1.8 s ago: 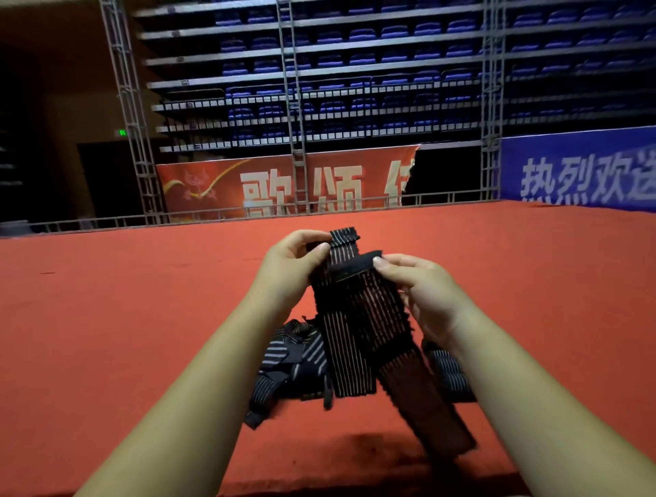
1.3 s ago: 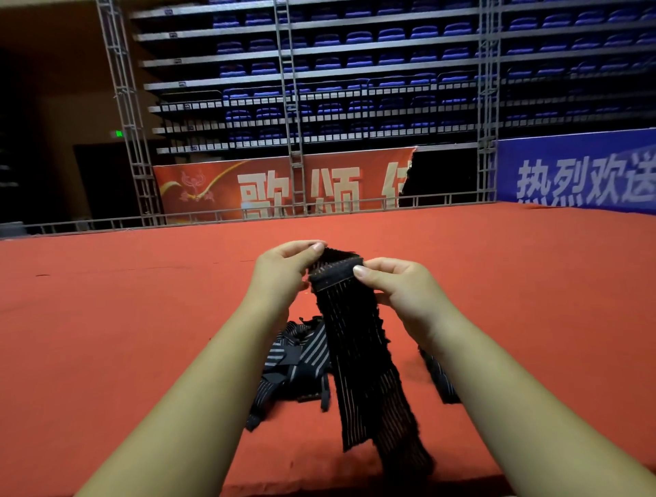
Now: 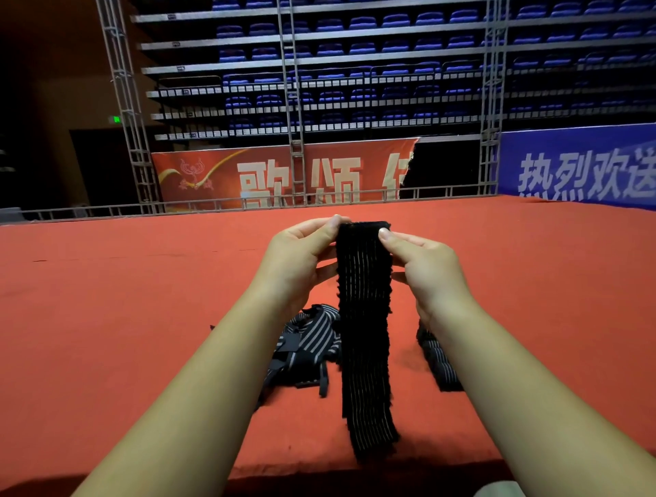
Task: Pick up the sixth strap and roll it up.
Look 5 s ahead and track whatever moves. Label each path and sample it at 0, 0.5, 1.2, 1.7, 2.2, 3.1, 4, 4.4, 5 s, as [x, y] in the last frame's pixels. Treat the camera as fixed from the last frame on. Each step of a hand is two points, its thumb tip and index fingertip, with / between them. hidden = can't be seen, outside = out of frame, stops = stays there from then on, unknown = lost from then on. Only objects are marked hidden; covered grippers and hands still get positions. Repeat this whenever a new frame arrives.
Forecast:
black pinstriped elastic strap: [365, 333] [373, 334] [359, 346] [365, 393] [371, 402] [371, 406] [374, 404] stops
left hand: [338, 222]/[349, 226] [350, 226]/[356, 226] [346, 267]/[350, 276] [339, 328]/[343, 330] [346, 330]/[350, 330] [349, 335]/[353, 332] stops
right hand: [379, 233]/[377, 237] [387, 228]/[383, 231] [376, 262]/[371, 278] [365, 327]/[362, 327] [369, 333]/[367, 331] [366, 331]/[364, 334] [369, 332]/[366, 332] [367, 337]/[363, 330] [372, 332]/[367, 328]

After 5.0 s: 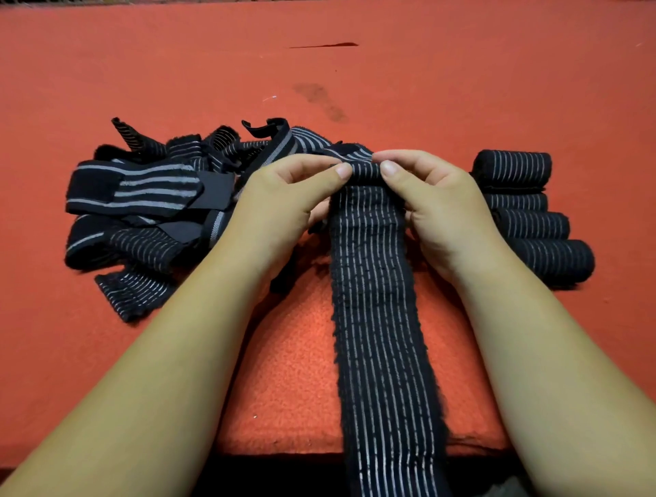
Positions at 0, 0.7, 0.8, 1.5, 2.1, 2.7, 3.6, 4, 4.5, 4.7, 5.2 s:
black pinstriped elastic strap: [375, 302] [375, 299] [380, 295] [374, 280] [369, 261] [368, 249] [362, 236] [361, 221] [356, 215] [359, 208] [356, 199]
left hand: [342, 178]/[344, 171] [337, 183]/[342, 163] [343, 176]/[344, 164] [336, 181]/[337, 159] [338, 167]/[337, 161] [336, 171]/[333, 163] [340, 180]/[339, 155] [338, 162]/[338, 156] [339, 177]/[336, 152] [345, 175]/[345, 157] [335, 181]/[334, 148]
right hand: [385, 173]/[375, 164] [384, 161]/[371, 161] [386, 165]/[375, 161] [381, 179]/[375, 151] [383, 161]/[373, 149] [381, 177]/[375, 150] [384, 158]/[375, 155] [381, 179]/[380, 148] [380, 174]/[378, 160] [380, 179]/[382, 148] [377, 168]/[380, 143]

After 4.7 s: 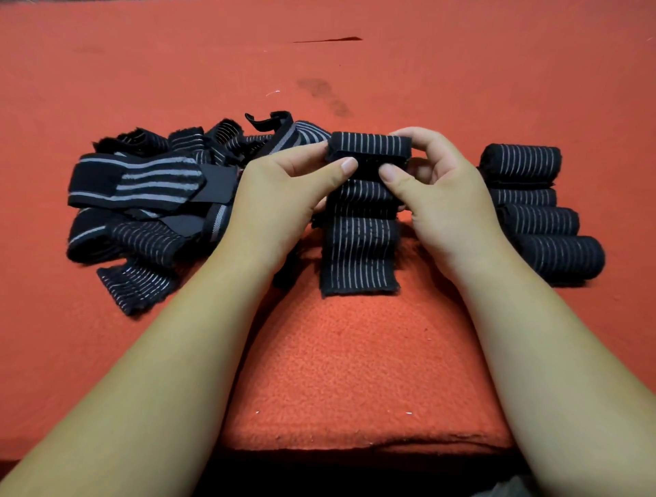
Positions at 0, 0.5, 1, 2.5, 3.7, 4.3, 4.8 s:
black pinstriped elastic strap: [363, 203] [361, 194] [370, 179] [367, 190] [361, 185] [363, 177] [367, 168]
left hand: [349, 169]/[350, 151] [339, 176]/[338, 142] [344, 169]/[346, 156] [344, 180]/[351, 172] [346, 163]/[348, 158] stops
right hand: [384, 174]/[387, 142] [382, 163]/[385, 136] [401, 155]/[413, 130] [390, 174]/[405, 145] [388, 178]/[388, 139] [394, 164]/[390, 141] [393, 172]/[393, 136]

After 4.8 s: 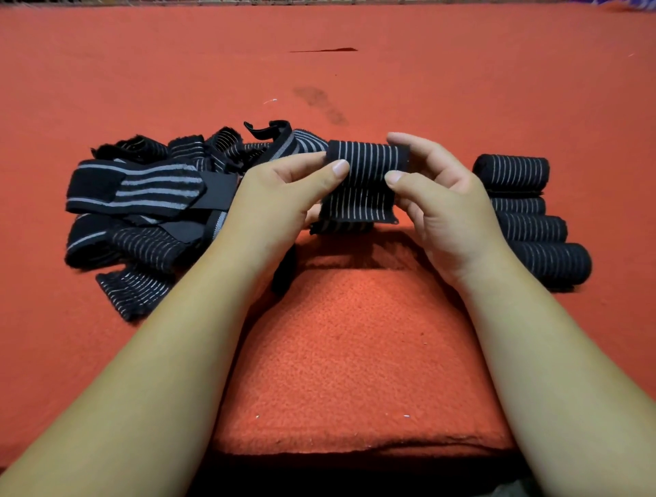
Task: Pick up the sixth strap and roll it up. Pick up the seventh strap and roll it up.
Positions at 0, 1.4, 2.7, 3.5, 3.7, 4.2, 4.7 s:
black pinstriped elastic strap: [365, 176] [467, 163] [531, 190] [540, 194] stops
left hand: [341, 169]/[347, 163] [430, 182]/[435, 165] [507, 201]/[504, 189] [456, 218]/[468, 212] [394, 216]/[411, 213] [303, 254]/[310, 249] [271, 262]/[279, 261]
right hand: [390, 180]/[389, 145] [509, 141]/[507, 135] [568, 196]/[544, 182] [596, 196]/[579, 173] [532, 183]/[510, 169] [365, 227]/[351, 220] [347, 248]/[333, 256]

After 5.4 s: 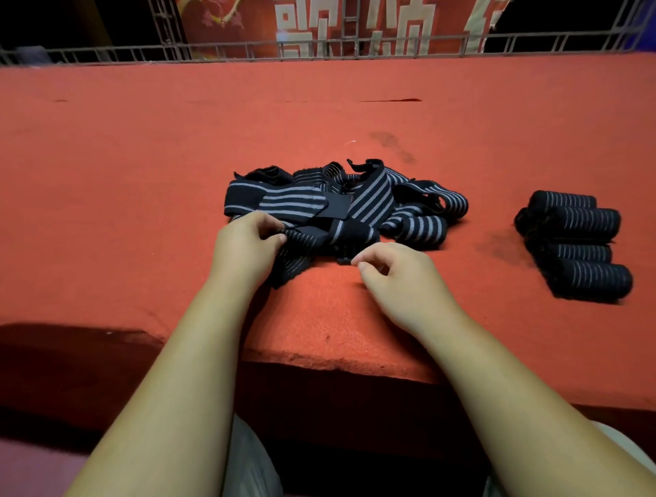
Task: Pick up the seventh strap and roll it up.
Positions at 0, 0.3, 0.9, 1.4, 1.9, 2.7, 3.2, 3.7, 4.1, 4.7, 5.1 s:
black pinstriped elastic strap: [297, 249] [311, 239] [354, 237] [375, 248] [394, 260] [435, 224] [457, 236] [421, 252] [519, 283] [477, 279] [470, 259]
black wrap with wide grey stripes: [282, 201] [282, 201] [282, 201] [299, 193] [296, 191] [298, 185] [286, 196] [253, 209] stops
left hand: [281, 240]/[282, 230] [295, 213]/[295, 219] [306, 210]/[318, 217] [323, 216]/[311, 235] [306, 185]/[309, 207] [369, 198]/[357, 151] [368, 196]/[354, 154] [305, 195]/[297, 211] [281, 197]/[269, 206] [466, 243]/[481, 189] [469, 236]/[480, 198]
right hand: [365, 267]/[352, 265] [335, 253]/[341, 250] [385, 226]/[386, 245] [417, 256]/[408, 269] [438, 270]/[447, 287] [526, 246]/[524, 258] [540, 248]/[549, 265] [520, 277]/[531, 281] [554, 255]/[561, 255] [485, 221]/[493, 211] [497, 211]/[481, 215]

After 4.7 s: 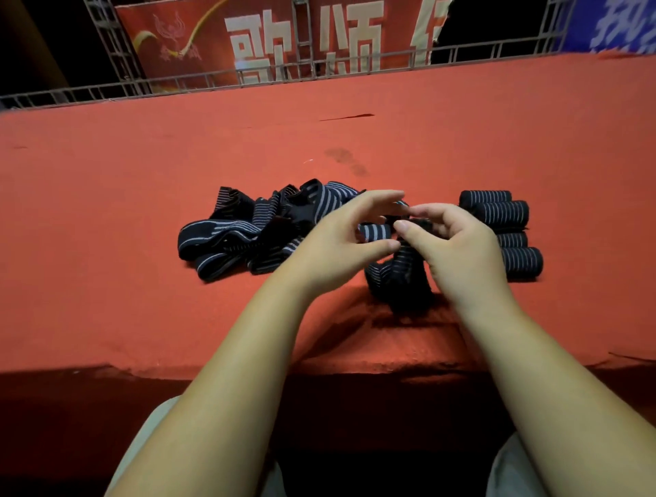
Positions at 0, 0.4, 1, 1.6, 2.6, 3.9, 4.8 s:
black pinstriped elastic strap: [403, 275] [396, 259] [394, 252] [376, 200] [357, 301] [344, 275] [359, 279]
black pinstriped elastic strap: [265, 212] [265, 212] [265, 212] hidden [268, 197] [280, 142] [319, 170]
left hand: [389, 245]/[395, 198] [392, 239]/[395, 206] [375, 211]/[375, 209] [354, 107]/[354, 138] [257, 188]/[262, 198] [262, 157]/[262, 145] [307, 163]/[313, 170]
right hand: [401, 225]/[408, 215] [411, 215]/[401, 220] [402, 222]/[391, 219] [397, 141]/[387, 156] [343, 193]/[345, 211] [331, 183]/[326, 188] [339, 187]/[339, 195]

